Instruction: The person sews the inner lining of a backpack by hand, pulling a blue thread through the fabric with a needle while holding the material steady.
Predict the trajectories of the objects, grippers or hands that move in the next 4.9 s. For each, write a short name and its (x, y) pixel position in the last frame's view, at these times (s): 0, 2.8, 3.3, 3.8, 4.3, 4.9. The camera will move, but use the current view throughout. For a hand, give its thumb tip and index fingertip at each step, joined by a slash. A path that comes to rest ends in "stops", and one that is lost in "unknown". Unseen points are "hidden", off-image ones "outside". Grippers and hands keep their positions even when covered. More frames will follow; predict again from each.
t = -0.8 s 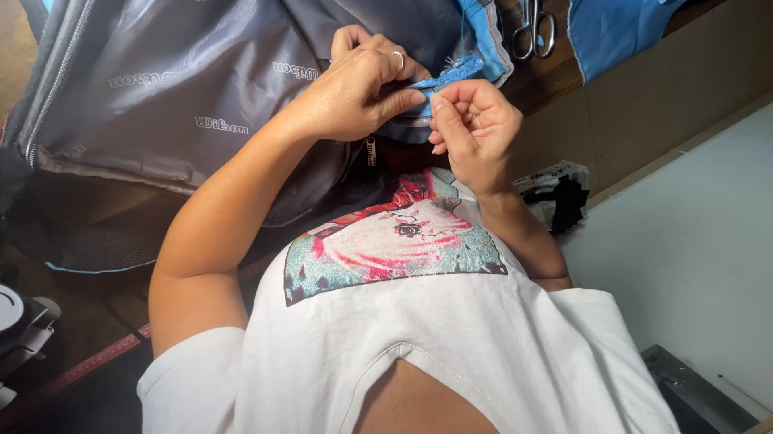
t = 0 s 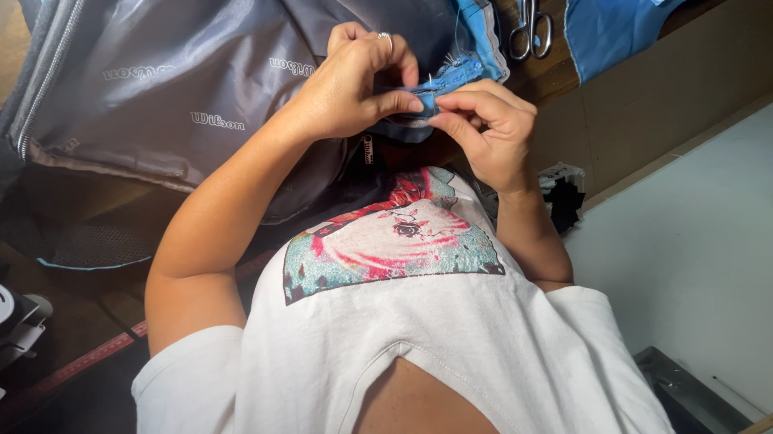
blue thread: (458, 30) (442, 27) (439, 33) stops
left hand: (423, 108)/(407, 87) (422, 113)/(427, 86) (418, 110)/(414, 91) (416, 92)/(411, 95) (413, 87)/(415, 92) (404, 104)/(416, 93)
right hand: (430, 112)/(439, 101) outside/(478, 6) (432, 84)/(431, 87) (432, 87)/(438, 90) (434, 86)/(436, 84) (439, 90)/(437, 94)

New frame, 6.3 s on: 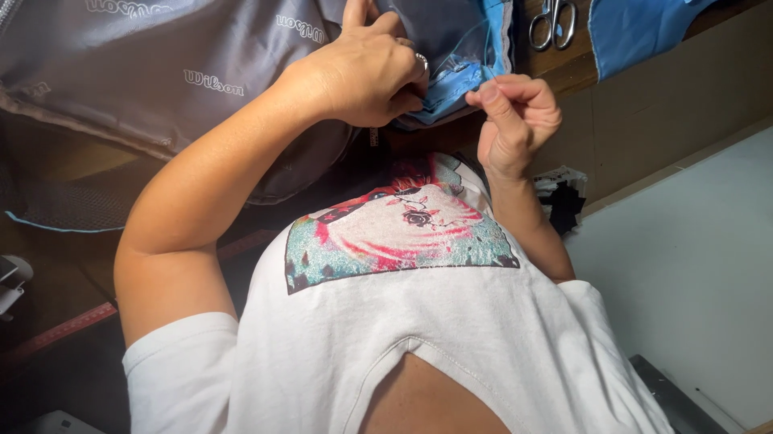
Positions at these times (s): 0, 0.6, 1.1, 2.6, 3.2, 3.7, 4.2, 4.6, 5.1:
sewing needle: hidden hidden (433, 123) (456, 30) hidden hidden (450, 101) (446, 72) (448, 57)
blue thread: (465, 42) (466, 39) (470, 85) hidden (600, 93) (556, 179) (453, 104) (438, 128) (437, 123)
left hand: (415, 102)/(411, 98) (424, 83)/(433, 70) (432, 73)/(439, 60) (431, 41)/(438, 42) (423, 43)/(429, 47) (430, 41)/(435, 42) stops
right hand: (485, 87)/(497, 94) (510, 62)/(510, 47) (451, 103)/(466, 103) (463, 31)/(465, 22) (769, 216)/(706, 203) (748, 422)/(748, 429) (466, 116)/(468, 120) (446, 76)/(447, 80) (447, 66)/(450, 68)

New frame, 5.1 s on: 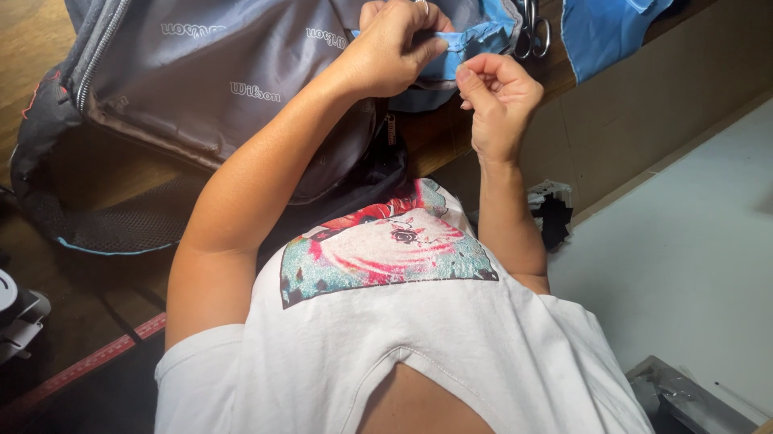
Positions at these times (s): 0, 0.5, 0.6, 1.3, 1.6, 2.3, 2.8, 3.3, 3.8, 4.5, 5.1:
gray and blue Wilson backpack: (278, 70) (279, 70) (281, 69) (287, 72) (287, 72) (295, 61) (288, 71) stops
sewing needle: (460, 59) (458, 48) (459, 45) (426, 9) hidden hidden hidden outside (496, 23) (461, 63) (460, 59)
blue thread: (454, 118) (455, 124) (456, 125) (523, 92) (565, 71) (513, 74) (485, 76) (488, 88) (474, 77) (462, 62) (460, 61)
left hand: (441, 44)/(446, 45) (439, 46)/(446, 47) (439, 44)/(447, 43) (446, 48)/(434, 48) (446, 46)/(450, 47) (456, 39)/(456, 44) (447, 50)/(450, 47) stops
right hand: (460, 67)/(463, 68) (445, 58)/(470, 48) (441, 56)/(473, 40) (441, 9)/(448, 17) (648, 109)/(681, 101) unknown

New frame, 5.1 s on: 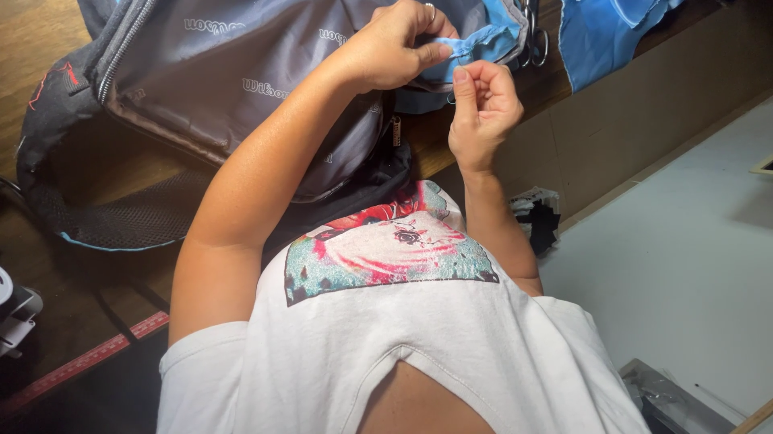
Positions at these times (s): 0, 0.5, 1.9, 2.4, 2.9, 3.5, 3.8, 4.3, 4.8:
gray and blue Wilson backpack: (290, 70) (289, 70) (292, 64) (283, 58) stops
sewing needle: (460, 63) (454, 55) hidden hidden hidden (449, 50) (447, 54) stops
blue thread: (460, 65) (454, 66) hidden (471, 79) (453, 113) stops
left hand: (445, 52)/(451, 51) (444, 52)/(450, 54) (453, 48)/(453, 50) (430, 22)/(449, 16) (403, 34)/(433, 45) (422, 59)/(435, 56) (433, 55)/(427, 52) (427, 62)/(434, 53) (424, 57)/(428, 53)
right hand: (460, 69)/(462, 76) (438, 70)/(470, 65) unknown

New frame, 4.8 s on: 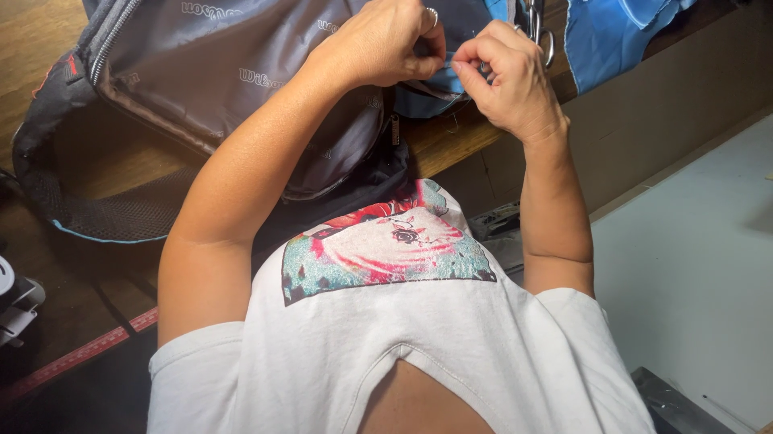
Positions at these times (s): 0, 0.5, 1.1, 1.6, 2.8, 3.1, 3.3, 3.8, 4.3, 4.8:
sewing needle: (448, 64) (445, 65) (447, 69) (439, 82) hidden hidden (448, 99) (454, 72) stops
blue thread: (455, 121) hidden hidden hidden hidden (472, 90) (469, 85) (442, 119) (445, 123) (446, 111)
left hand: (429, 65)/(433, 61) (421, 67)/(431, 64) (421, 71)/(431, 66) (417, 83)/(432, 74) (436, 78)/(439, 65) (440, 66)/(437, 65) stops
right hand: (458, 59)/(461, 63) (460, 60)/(460, 61) (461, 64)/(459, 67) (462, 83)/(450, 84) (453, 94)/(462, 79) (509, 91)/(503, 75) (469, 105)/(518, 66) (456, 82)/(458, 85) (458, 80)/(461, 86) (463, 73)/(460, 79)

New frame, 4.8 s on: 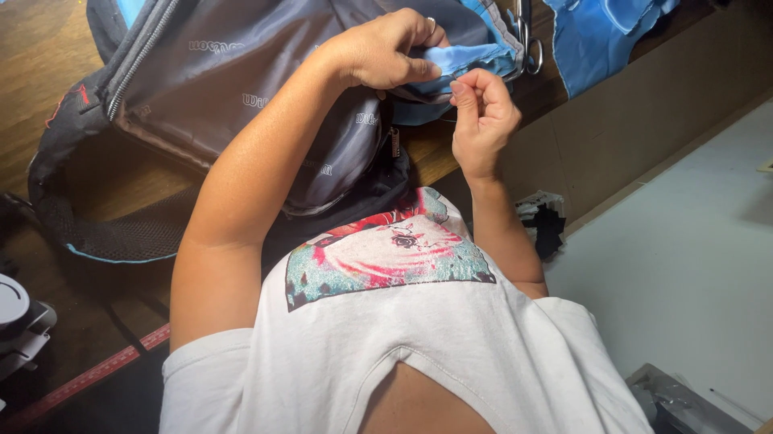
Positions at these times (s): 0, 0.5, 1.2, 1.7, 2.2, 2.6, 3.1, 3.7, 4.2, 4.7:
sewing needle: (452, 80) (453, 89) (444, 75) (446, 56) (450, 62) (442, 29) hidden hidden hidden (444, 109)
blue thread: (446, 118) (458, 121) (455, 95) hidden hidden hidden hidden (573, 137) (476, 94) (476, 90)
right hand: (460, 80)/(458, 86) (461, 90)/(463, 86) (448, 77)/(468, 71) (454, 60)/(453, 58) (444, 80)/(453, 62) (454, 17)/(458, 32) unknown

